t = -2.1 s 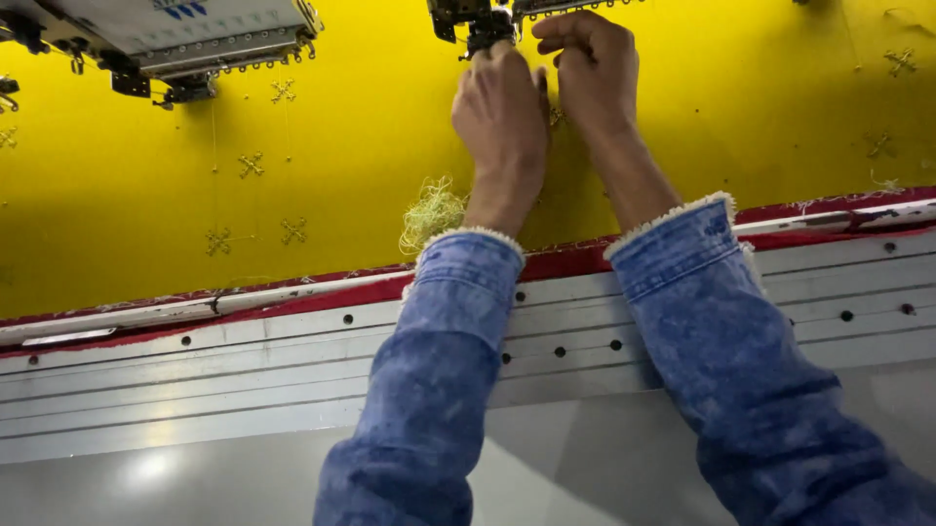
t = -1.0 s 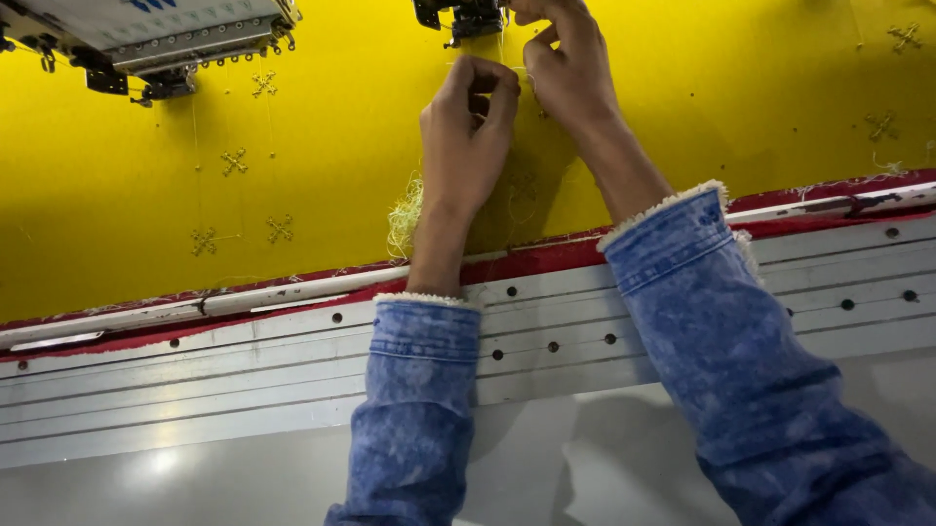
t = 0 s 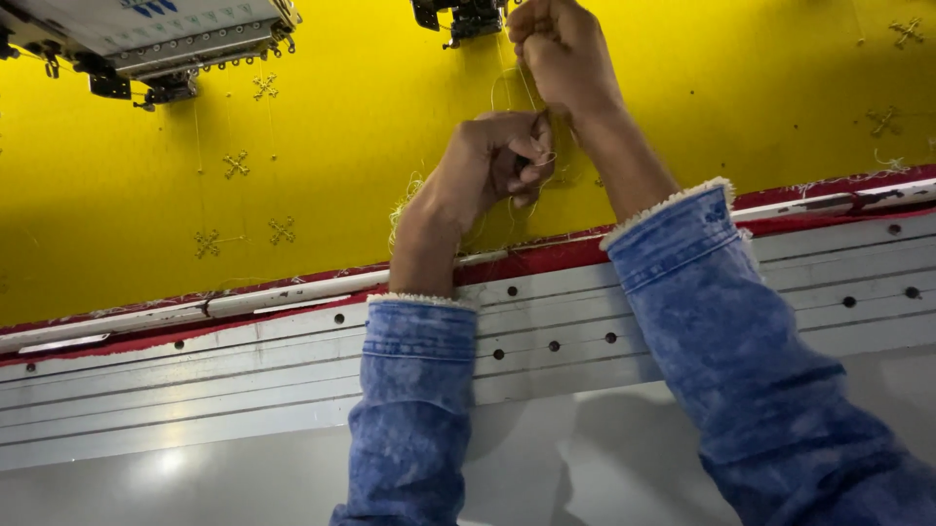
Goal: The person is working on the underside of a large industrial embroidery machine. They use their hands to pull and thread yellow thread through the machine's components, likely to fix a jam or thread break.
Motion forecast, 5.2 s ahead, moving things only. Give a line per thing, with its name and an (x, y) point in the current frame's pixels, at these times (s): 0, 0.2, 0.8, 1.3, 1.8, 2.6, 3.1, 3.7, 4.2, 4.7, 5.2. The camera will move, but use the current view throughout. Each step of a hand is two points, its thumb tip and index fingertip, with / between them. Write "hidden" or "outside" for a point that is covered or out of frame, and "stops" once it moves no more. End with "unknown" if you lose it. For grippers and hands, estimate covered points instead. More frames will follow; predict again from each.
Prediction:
tangled wad of yellow thread: (404, 209) (404, 209) (404, 209) (404, 209) (404, 209) hidden hidden (412, 193) (420, 194) (408, 234) (395, 275)
yellow thread strand: (524, 88) (522, 85) (517, 86) (515, 99) (529, 122) (492, 88) (472, 66) hidden hidden hidden hidden
left hand: (536, 149)/(528, 156) (546, 147)/(538, 154) (549, 149)/(545, 153) (545, 182)/(530, 191) (562, 226)/(555, 235) (537, 193)/(529, 191) (467, 170)/(453, 170) (451, 215)/(408, 190) (452, 208)/(420, 199) (487, 273)/(477, 271) (413, 255)/(405, 254)
right hand: (534, 47)/(510, 29) (518, 32)/(498, 23) (532, 38)/(511, 6) (525, 59)/(508, 18) (503, 41)/(527, 64) outside/(508, 2) outside unknown

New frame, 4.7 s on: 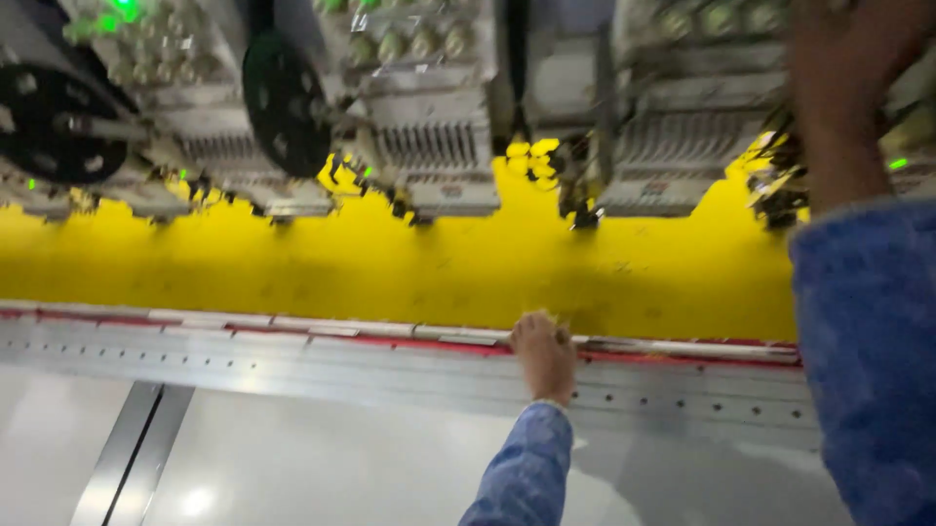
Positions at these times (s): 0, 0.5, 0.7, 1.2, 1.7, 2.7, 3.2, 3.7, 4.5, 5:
tangled wad of yellow thread: (525, 289) (514, 308) (530, 262) (549, 210) (542, 216) hidden hidden hidden hidden hidden
yellow thread strand: hidden hidden hidden (578, 277) (576, 259) (559, 282) (577, 288) (574, 275) (601, 253) (596, 294)
left hand: (559, 330)/(553, 327) (519, 304)/(516, 301) (535, 259)/(526, 249) (559, 217)/(552, 208) (539, 218)/(550, 210) (558, 239)/(570, 240) (560, 298)/(572, 297) (559, 242)/(572, 239) (589, 212)/(606, 215) (595, 331)/(600, 335)

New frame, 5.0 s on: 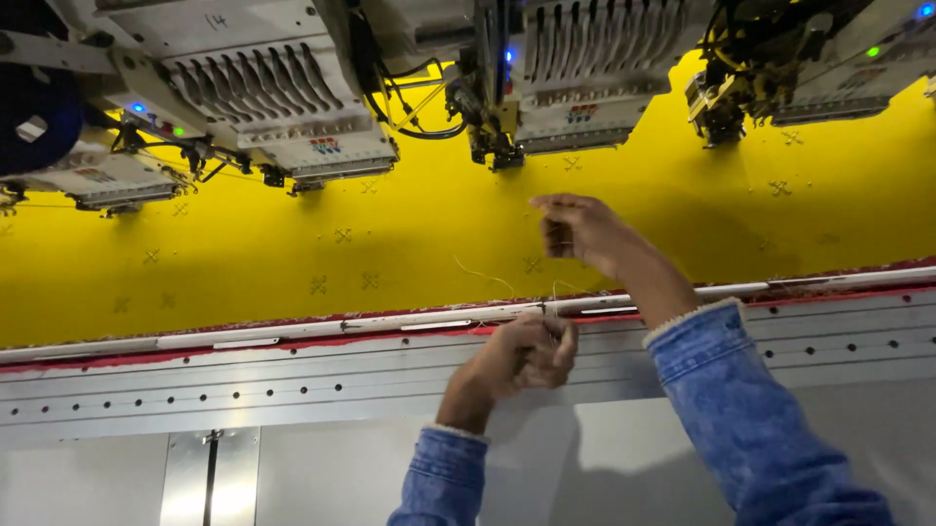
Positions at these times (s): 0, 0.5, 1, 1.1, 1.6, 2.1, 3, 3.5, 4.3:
yellow thread strand: (553, 286) (533, 280) (526, 269) (530, 267) (531, 284) (532, 302) (537, 290) (553, 280) (536, 258)
left hand: (559, 332)/(566, 334) (505, 226)/(521, 217) (552, 315)/(559, 318) (559, 326)/(565, 325) (511, 275)/(511, 271) (508, 286)/(526, 274) (522, 253)/(537, 243) (532, 281)/(541, 274) (534, 291)/(543, 287)
right hand: (540, 208)/(534, 210) (539, 325)/(532, 327) (543, 214)/(538, 191) (547, 223)/(539, 201) (552, 289)/(544, 291) (536, 337)/(532, 336) (547, 304)/(533, 305) (534, 177)/(528, 176) (556, 350)/(556, 354)

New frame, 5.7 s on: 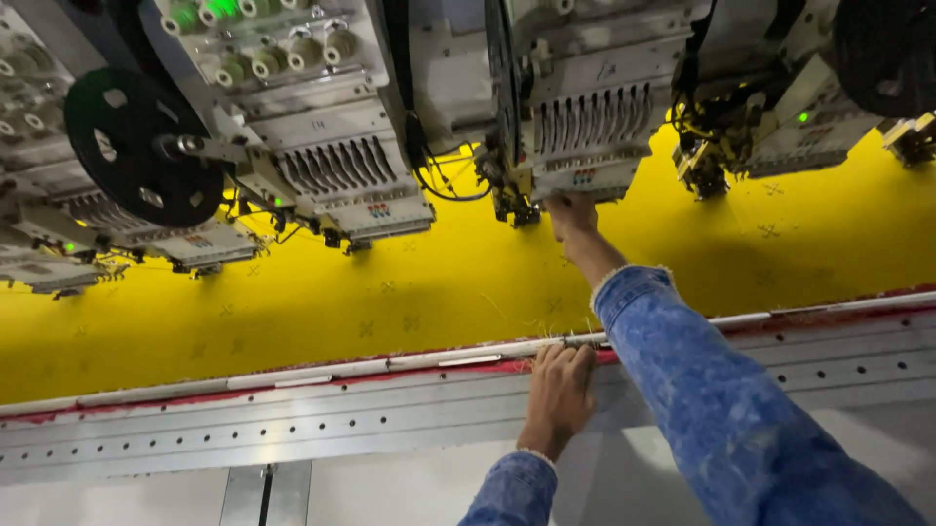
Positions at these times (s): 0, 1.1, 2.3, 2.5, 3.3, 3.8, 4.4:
yellow thread strand: hidden hidden hidden (619, 306) (573, 283) (574, 278) (572, 288)
left hand: (588, 379)/(590, 371) (657, 365)/(665, 377) (650, 286)/(635, 308) (589, 289)/(589, 317) (559, 293)/(564, 314) (559, 292)/(564, 314) (552, 283)/(555, 306)
right hand: (549, 197)/(553, 208) (669, 365)/(663, 380) (657, 299)/(657, 297) (603, 231)/(598, 226) (552, 218)/(571, 214) (554, 224)/(562, 223) (573, 257)/(570, 257)

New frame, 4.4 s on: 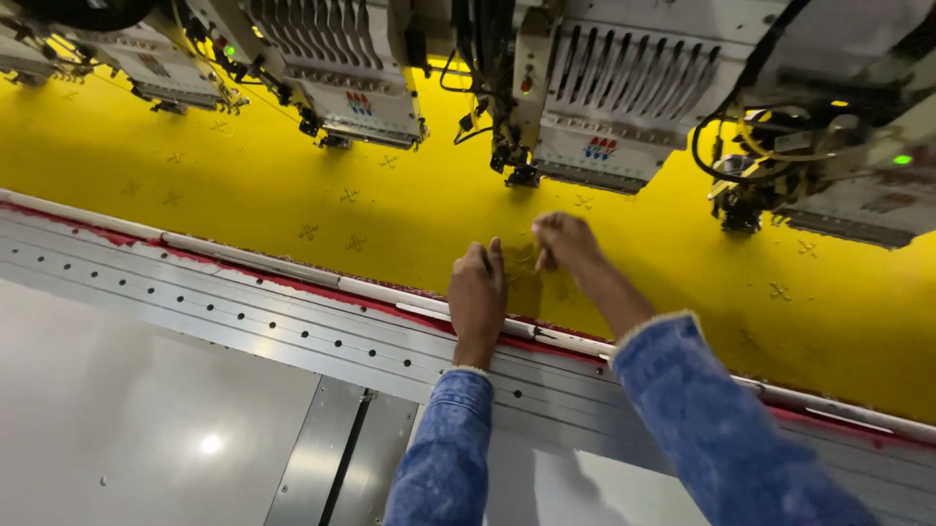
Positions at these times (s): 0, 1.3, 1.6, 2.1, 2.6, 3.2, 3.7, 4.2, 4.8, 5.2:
tangled wad of yellow thread: hidden (522, 303) hidden hidden hidden hidden hidden (511, 267) (503, 266) (476, 267)
yellow thread strand: (521, 260) (551, 306) (566, 301) (568, 303) (569, 306) hidden hidden hidden (579, 313) (558, 299)
left hand: (497, 244)/(494, 271) (521, 269)/(543, 273) (522, 312)/(529, 316) (504, 275)/(520, 283) (517, 311)/(526, 320) (530, 236)/(540, 257) (504, 268)/(516, 266) (516, 278)/(518, 276) (511, 276)/(503, 265) (478, 211)/(468, 190)
right hand: (536, 229)/(536, 228) (518, 403)/(523, 398) (551, 250)/(542, 261) (527, 337)/(525, 331) (548, 234)/(539, 236) (531, 294)/(536, 290) (548, 251)/(540, 244) (572, 118)/(568, 108) (564, 69)/(561, 70) (568, 200)/(567, 202)

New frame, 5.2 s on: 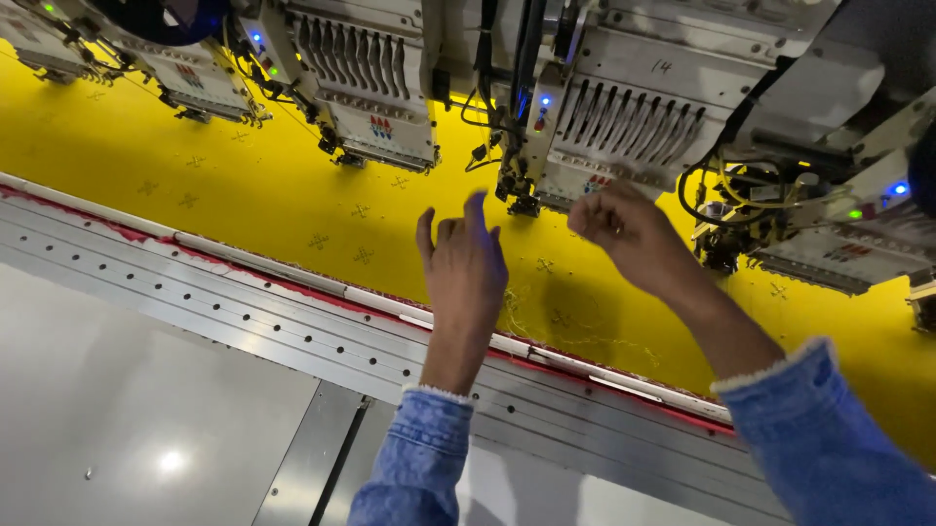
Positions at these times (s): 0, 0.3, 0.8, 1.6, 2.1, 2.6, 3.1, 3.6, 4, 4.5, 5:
yellow thread strand: (563, 314) (531, 322) (564, 324) (535, 315) (555, 323) (525, 323) (546, 216) (538, 216) (551, 219) (544, 238) (527, 223)
left hand: (495, 230)/(487, 211) (553, 194)/(557, 209) (550, 237)/(569, 226) (551, 215)/(570, 170) (549, 215)/(548, 201) (562, 247)/(550, 239) (516, 213)/(523, 212) (459, 203)/(480, 215) (522, 229)/(501, 199) (492, 259)/(502, 261) (418, 233)/(432, 223)
right hand: (577, 225)/(576, 227) (557, 313)/(552, 314) (582, 241)/(547, 181) (573, 197)/(562, 203) (565, 221)/(565, 223) (565, 221)/(558, 226) (575, 220)/(570, 228) (578, 216)/(573, 225) (581, 214)/(579, 223) (593, 208)/(582, 204) (602, 215)/(592, 208)

